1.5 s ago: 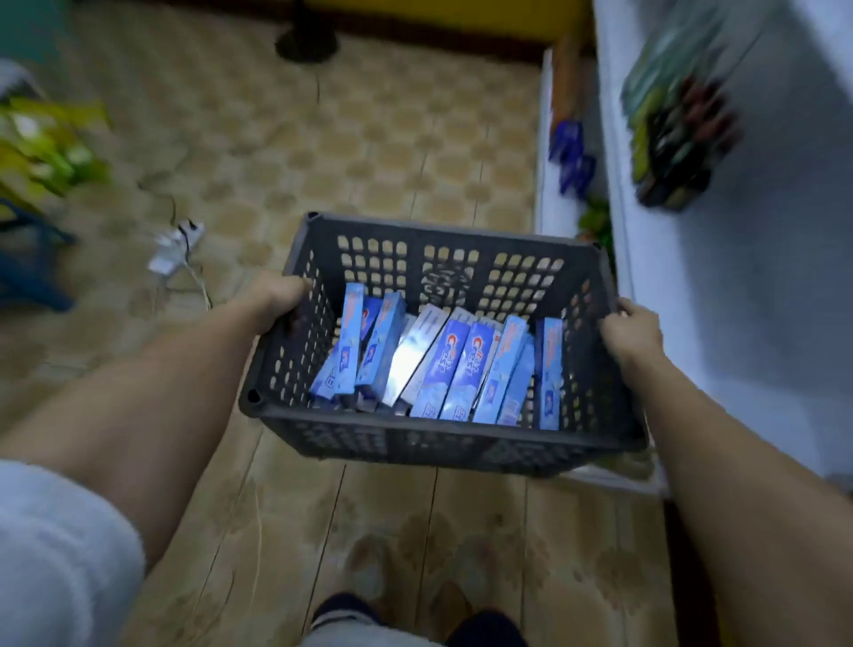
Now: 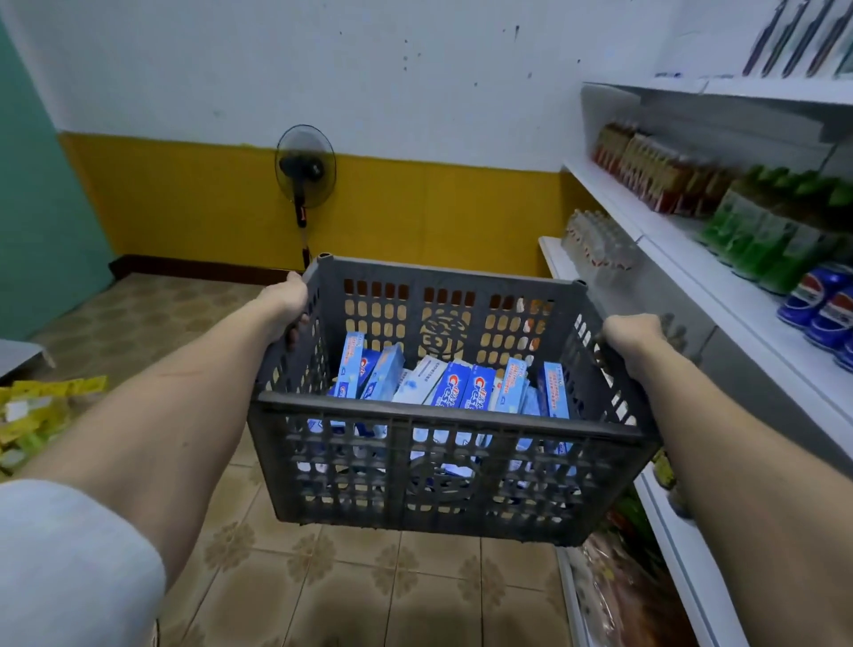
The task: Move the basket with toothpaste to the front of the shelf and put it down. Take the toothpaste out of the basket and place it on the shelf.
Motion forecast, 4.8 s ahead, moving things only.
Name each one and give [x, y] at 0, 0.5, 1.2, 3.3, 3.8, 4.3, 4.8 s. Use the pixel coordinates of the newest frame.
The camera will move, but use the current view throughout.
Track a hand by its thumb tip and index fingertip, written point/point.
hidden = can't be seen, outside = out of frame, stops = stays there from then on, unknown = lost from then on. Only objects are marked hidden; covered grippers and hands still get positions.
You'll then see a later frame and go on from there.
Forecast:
dark plastic basket: [446, 407] [407, 301] [442, 243] [504, 305] [502, 342] [504, 333] [504, 333]
left hand: [297, 271]/[309, 311] [313, 201]/[318, 232] [378, 171]/[379, 190] unknown
right hand: [596, 331]/[601, 334] [527, 264]/[526, 271] [524, 213]/[535, 220] [512, 316]/[512, 320] [506, 357]/[507, 359] [510, 350]/[516, 352] [495, 359]/[495, 367]

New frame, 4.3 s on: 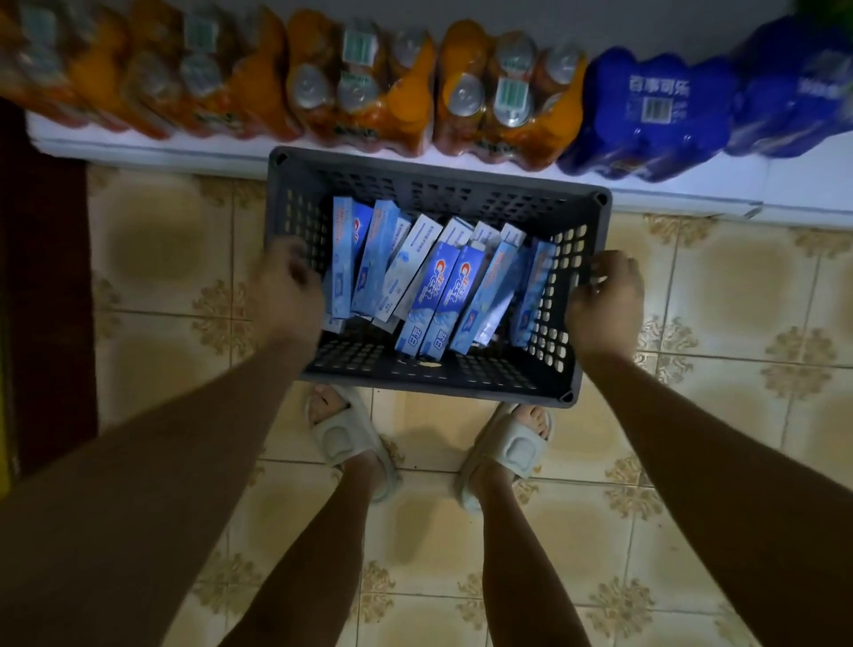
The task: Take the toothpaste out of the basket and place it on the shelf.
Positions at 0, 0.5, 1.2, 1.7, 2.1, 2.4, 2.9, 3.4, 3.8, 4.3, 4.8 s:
blue Crest toothpaste box: [426, 299] [426, 299] [432, 294] [467, 268] [371, 201] hidden hidden hidden hidden hidden hidden
blue Crest toothpaste box: [485, 296] [485, 296] [520, 304] [518, 302] [550, 302] hidden hidden hidden hidden hidden hidden
left hand: [306, 270]/[303, 249] [452, 342]/[446, 316] [462, 323]/[437, 287] [473, 292]/[444, 262] [403, 234]/[365, 224] unknown
right hand: [590, 289]/[592, 263] [474, 307]/[493, 305] [516, 305]/[508, 305] [514, 298]/[518, 302] [486, 289]/[526, 293] unknown

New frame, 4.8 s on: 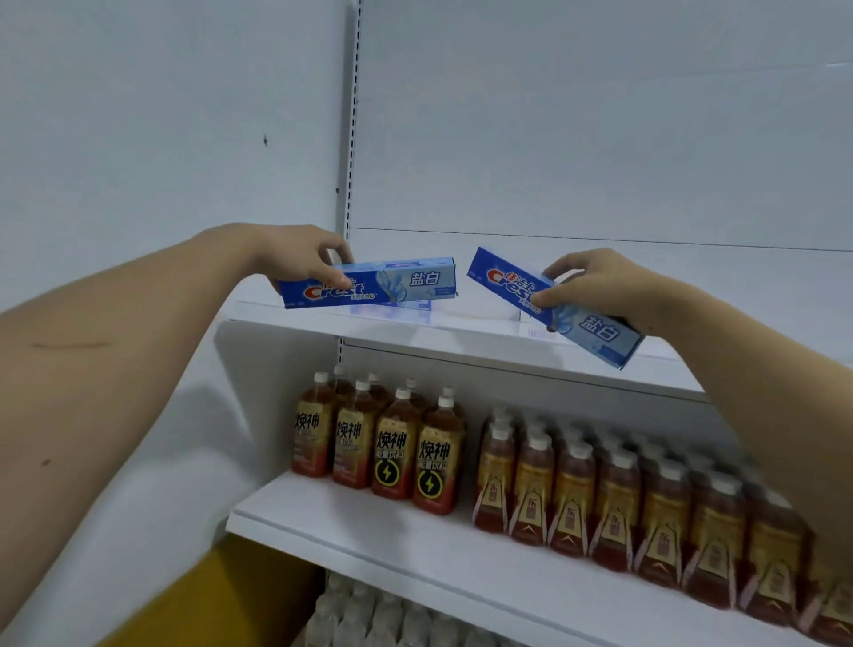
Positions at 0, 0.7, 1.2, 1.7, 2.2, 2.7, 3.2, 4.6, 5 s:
blue Crest toothpaste box: [556, 308] [481, 298] [475, 310] [469, 306] stops
left hand: [350, 281]/[350, 270] [354, 285]/[354, 277] [366, 302]/[370, 290] [399, 279]/[396, 269] [449, 263]/[442, 269] [441, 350]/[456, 360] outside outside outside
right hand: [528, 300]/[538, 286] [463, 296]/[473, 289] [462, 309]/[470, 300] [456, 291]/[470, 282] [474, 271]/[478, 272] [500, 353]/[483, 358] outside outside outside

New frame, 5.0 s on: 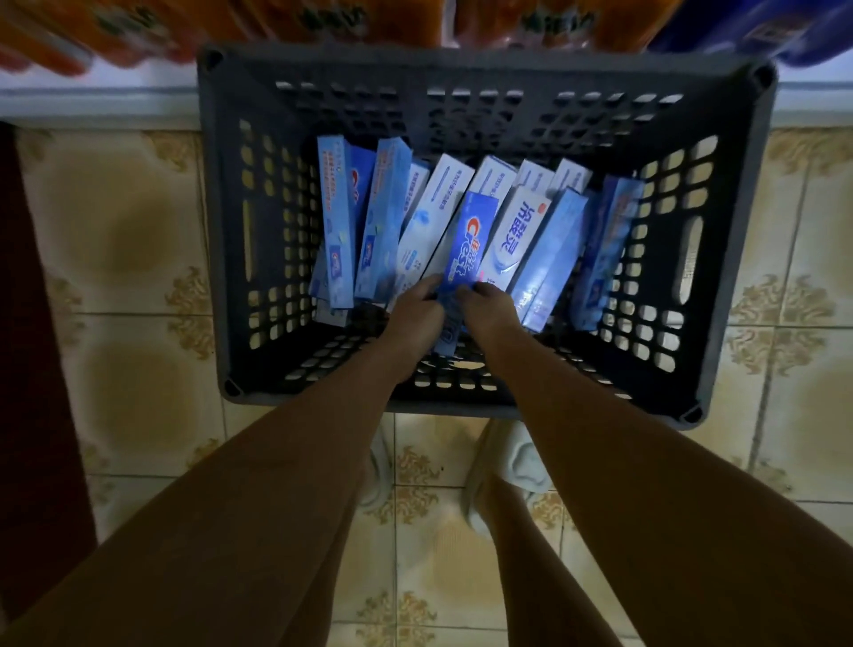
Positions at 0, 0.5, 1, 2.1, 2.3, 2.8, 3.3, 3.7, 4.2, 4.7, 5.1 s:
blue Crest toothpaste box: [464, 271] [488, 267] [480, 269] hidden hidden hidden hidden hidden hidden hidden hidden
left hand: [435, 312]/[456, 279] [418, 249]/[408, 219] [388, 224]/[367, 209] unknown
right hand: [455, 293]/[456, 293] [475, 293]/[499, 282] [464, 297]/[493, 285] unknown

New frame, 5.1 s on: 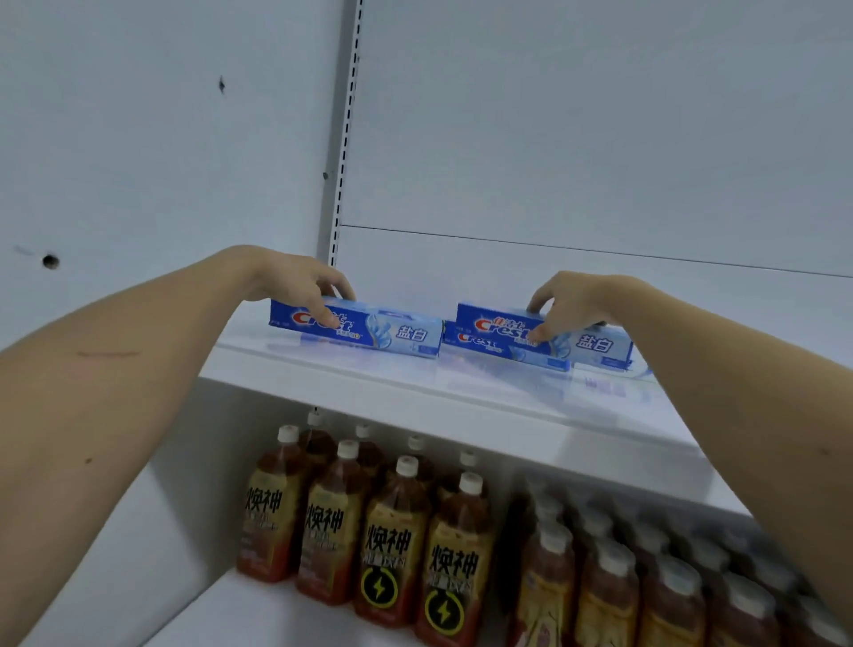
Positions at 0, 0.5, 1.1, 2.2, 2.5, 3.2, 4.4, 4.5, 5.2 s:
blue Crest toothpaste box: [544, 336] [520, 349] [531, 355] stops
left hand: [337, 325]/[349, 308] [357, 328]/[369, 312] [417, 303]/[417, 287] outside unknown
right hand: [527, 339]/[531, 320] [517, 346]/[510, 333] [564, 324]/[559, 328] outside unknown

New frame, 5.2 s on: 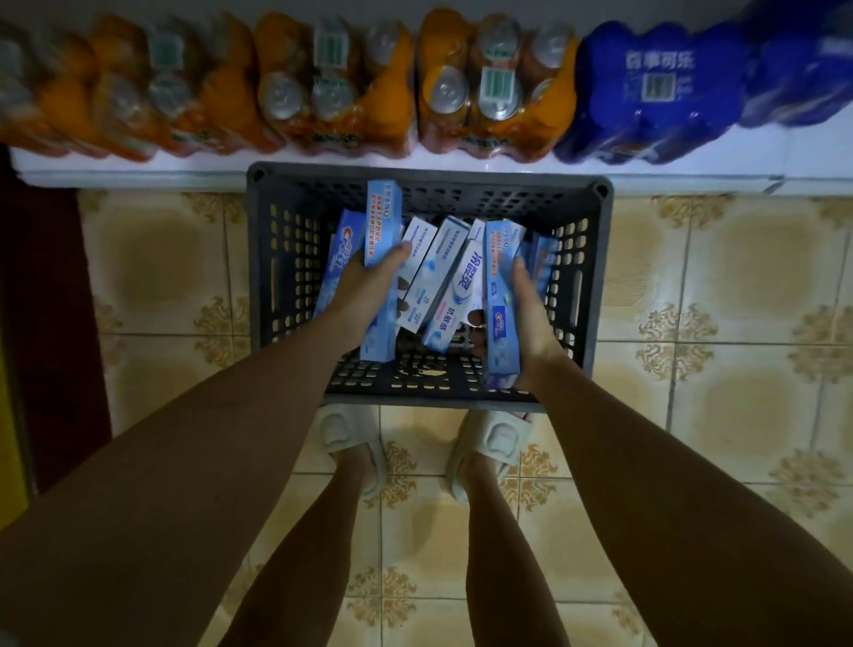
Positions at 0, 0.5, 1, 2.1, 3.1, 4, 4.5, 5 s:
blue Crest toothpaste box: [381, 271] [392, 256] hidden hidden hidden hidden hidden hidden
blue Crest toothpaste box: [503, 299] [483, 309] hidden hidden hidden hidden hidden hidden
left hand: [407, 237]/[400, 252] [403, 195]/[418, 242] unknown
right hand: [504, 270]/[470, 292] [490, 233]/[426, 302] unknown

